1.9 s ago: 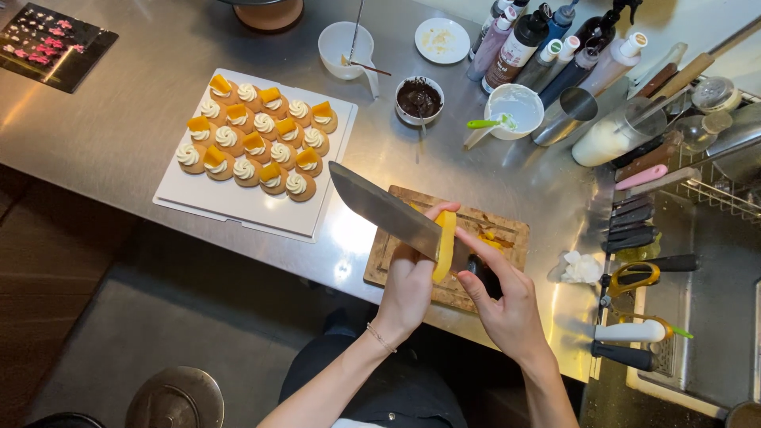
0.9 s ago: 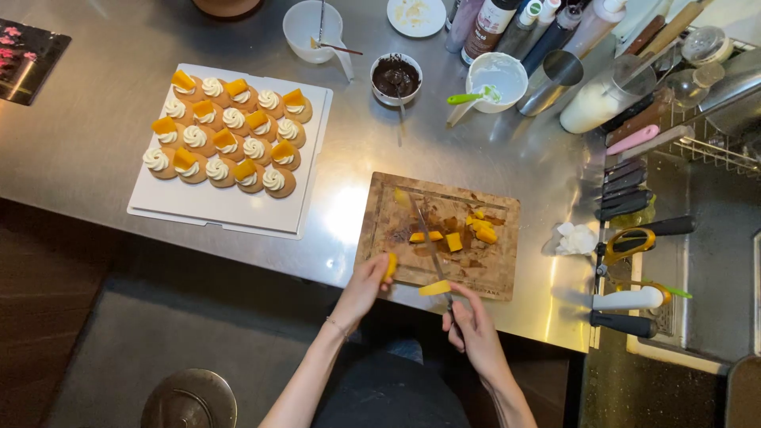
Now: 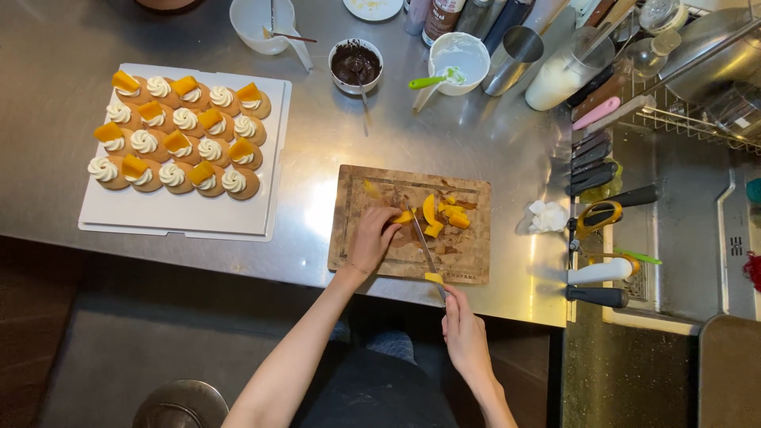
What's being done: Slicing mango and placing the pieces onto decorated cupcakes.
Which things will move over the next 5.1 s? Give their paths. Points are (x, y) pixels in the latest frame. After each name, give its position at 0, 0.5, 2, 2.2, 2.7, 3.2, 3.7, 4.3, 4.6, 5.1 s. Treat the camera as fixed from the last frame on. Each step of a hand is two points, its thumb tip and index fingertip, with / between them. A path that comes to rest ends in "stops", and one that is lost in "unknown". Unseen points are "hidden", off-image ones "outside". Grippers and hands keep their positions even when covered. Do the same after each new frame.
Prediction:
large knife with black handle: (429, 258) (430, 258) (423, 266) (422, 266) (422, 268) (431, 267) (482, 261) (436, 206) (386, 222) (382, 216)
curved mango slice: (429, 209) (429, 209) (429, 209) (429, 209) (429, 209) (429, 209) (436, 210) (431, 189) (411, 202) (416, 204)
left hand: (399, 226)/(400, 212) (402, 223)/(406, 211) (396, 226)/(401, 217) (397, 226)/(401, 217) (395, 223)/(399, 214) (400, 218)/(398, 210) (434, 215)/(426, 202) (420, 168)/(418, 172) (377, 161)/(392, 179) (390, 165)/(406, 181)
right hand: (451, 299)/(442, 289) (451, 295)/(443, 286) (442, 303)/(435, 289) (436, 300)/(431, 286) (439, 305)/(431, 289) (450, 299)/(438, 284) (498, 269)/(467, 265) (461, 257)/(464, 221) (431, 257)/(433, 212) (436, 257)/(436, 212)

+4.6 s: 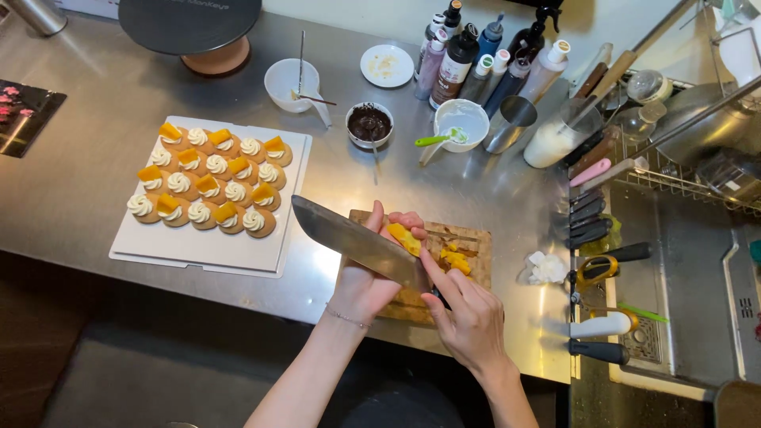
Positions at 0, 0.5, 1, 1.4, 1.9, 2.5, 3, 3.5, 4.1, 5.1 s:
large knife with black handle: (383, 257) (379, 251) (376, 258) (364, 266) (453, 228) (415, 322) (407, 325) (423, 331) (427, 285) (352, 248)
curved mango slice: (404, 239) (408, 240) (412, 252) (403, 262) (432, 250) (385, 283) (390, 278) (384, 280) (382, 253) (375, 237)
left hand: (377, 203)/(389, 218) (387, 206)/(400, 220) (400, 210)/(411, 229) (394, 219)/(401, 243) (417, 252)/(433, 238) (391, 290)/(381, 275) (384, 287)/(384, 276) (383, 284)/(387, 267) (370, 243)/(392, 233) (368, 221)/(402, 204)
right hand: (423, 292)/(425, 251) (426, 291)/(428, 249) (427, 303)/(431, 258) (418, 312)/(419, 264) (481, 286)/(451, 263) (426, 364)/(421, 373) (417, 360)/(418, 378) (437, 370)/(421, 373) (428, 299)/(419, 270) (391, 296)/(390, 253)

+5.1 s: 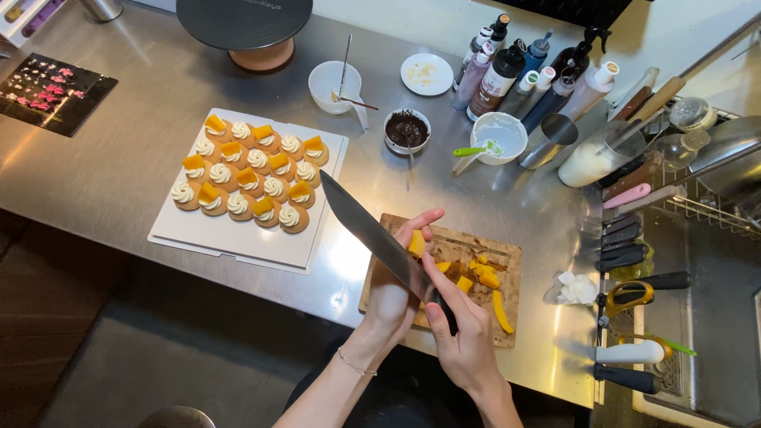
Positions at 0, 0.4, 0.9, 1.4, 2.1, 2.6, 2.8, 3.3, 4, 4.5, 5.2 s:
large knife with black handle: (390, 252) (396, 250) (402, 256) (405, 257) (397, 262) (394, 274) (395, 289) (432, 324) (420, 319) (430, 319) (517, 329)
curved mango slice: (416, 244) (425, 246) (427, 253) (436, 259) (445, 265) (436, 284) (428, 308) (408, 269) (401, 265) (406, 269) (431, 289)
small mango peel scrap: (427, 287) (427, 287) (427, 287) (427, 287) (427, 287) (427, 287) (427, 287) (427, 287) (427, 287) (439, 294) (459, 305)
left hand: (411, 228)/(444, 214) (417, 236)/(448, 215) (427, 251)/(434, 221) (442, 261)/(446, 225) (440, 273)/(455, 244) (423, 293)/(447, 264) (412, 304)/(441, 289) (410, 273)/(413, 257) (399, 271)/(398, 259) (403, 277)/(404, 262) (446, 308)/(447, 302)
right hand: (426, 304)/(427, 261) (432, 306)/(433, 263) (441, 314)/(437, 269) (445, 318)/(448, 276) (449, 319)/(458, 265) (447, 328)/(450, 276) (437, 340)/(438, 299) (448, 359)/(439, 343) (436, 352)/(426, 340) (451, 356)/(438, 342) (532, 349)/(511, 365)

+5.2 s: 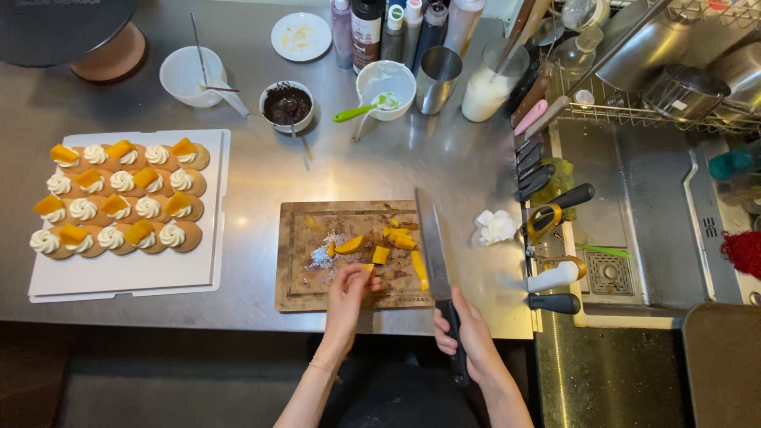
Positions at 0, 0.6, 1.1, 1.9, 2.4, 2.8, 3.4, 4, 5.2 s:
large knife with black handle: (438, 273) (463, 245) (459, 234) outside outside (424, 380) (398, 270) (438, 251) (327, 286)
long strip of mango peel: (420, 270) (420, 270) (453, 271) outside outside hidden hidden hidden hidden
small mango peel scrap: (367, 269) (386, 269) (413, 293) outside outside hidden hidden hidden hidden
thin mango piece: (312, 221) (312, 221) (312, 221) (312, 221) (312, 221) (312, 221) (312, 221) (381, 285) (359, 282)
left hand: (366, 274)/(370, 267) (372, 253)/(388, 258) (401, 278)/(419, 274) outside outside (339, 262)/(337, 237) (322, 259)/(324, 247) (377, 290)/(367, 287) (352, 306)/(359, 272)
right hand: (455, 289)/(439, 310) (435, 282)/(458, 286) (448, 285)/(462, 277) outside outside outside/(412, 413) (394, 321)/(389, 300) (443, 287)/(432, 281) (390, 320)/(372, 285)

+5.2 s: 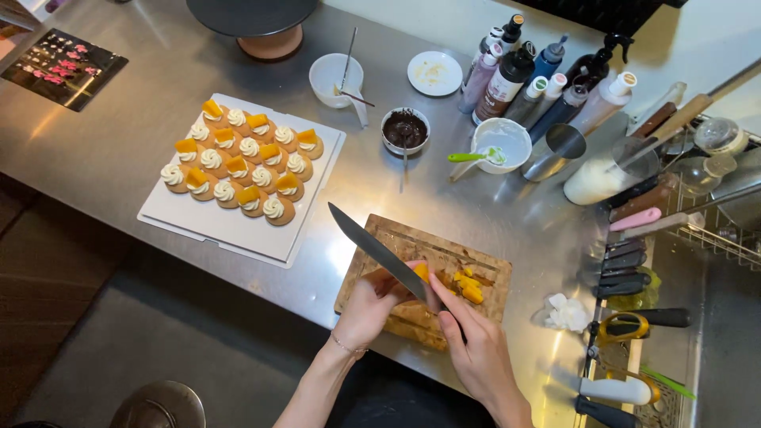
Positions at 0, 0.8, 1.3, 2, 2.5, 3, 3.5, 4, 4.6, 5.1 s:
large knife with black handle: (395, 264) (387, 254) (384, 250) (387, 246) (383, 237) (438, 258) (494, 314) outside outside outside
crumpled white paper towel: (566, 313) (566, 313) (566, 313) (566, 313) (566, 313) (566, 313) (566, 313) (566, 313) (566, 313) (576, 273)
thin mango piece: (421, 272) (414, 254) (419, 246) (419, 243) (410, 247) (347, 264) (362, 301) outside outside hidden
left hand: (408, 290)/(424, 264) (402, 282)/(420, 251) (408, 278)/(413, 268) (416, 282)/(420, 273) (410, 287)/(414, 272) (353, 281)/(363, 272) (364, 311)/(376, 303) outside outside (560, 286)/(574, 282)
right hand: (440, 315)/(432, 279) (445, 301)/(430, 269) (438, 295)/(434, 253) (431, 294)/(437, 250) (419, 292)/(431, 254) (439, 294)/(441, 279) (472, 339)/(456, 347) outside outside outside

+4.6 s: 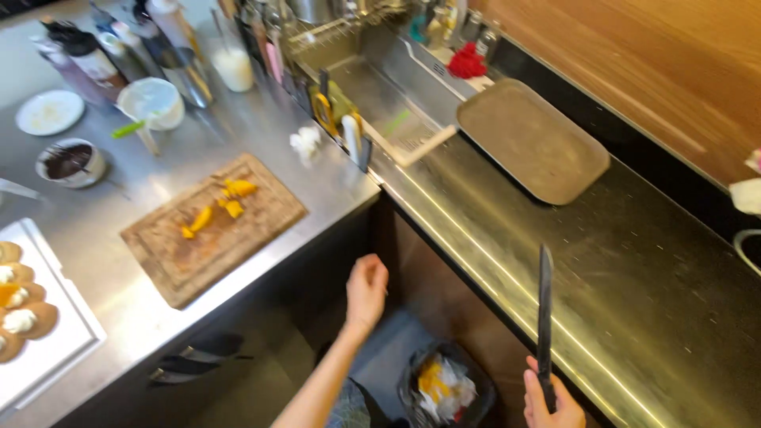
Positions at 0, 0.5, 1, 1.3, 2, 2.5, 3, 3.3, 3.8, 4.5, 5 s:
large knife with black handle: (545, 327) (474, 290) (551, 354) (562, 389) (328, 279) (321, 220) (286, 189) (291, 183) stops
crumpled white paper towel: (306, 144) (313, 143) (448, 371) (438, 366) hidden hidden hidden hidden hidden hidden hidden
mango wedge: (201, 219) (201, 219) (201, 219) (201, 219) (211, 236) (247, 223) (253, 219) (253, 219) (253, 219) hidden hidden
left hand: (381, 270)/(378, 261) (320, 159)/(322, 149) (441, 377)/(449, 378) (480, 390)/(480, 381) (212, 249)/(201, 240) (251, 213)/(240, 205) (198, 261)/(188, 257) (181, 342)/(185, 331) unknown
right hand: (529, 380)/(530, 366) (462, 338)/(468, 326) (525, 396)/(528, 382) outside (344, 324)/(341, 309) (324, 260)/(339, 234) (311, 200)/(298, 171) (324, 201)/(319, 172) (314, 268)/(303, 275) (456, 139)/(448, 135) (289, 142)/(280, 136)

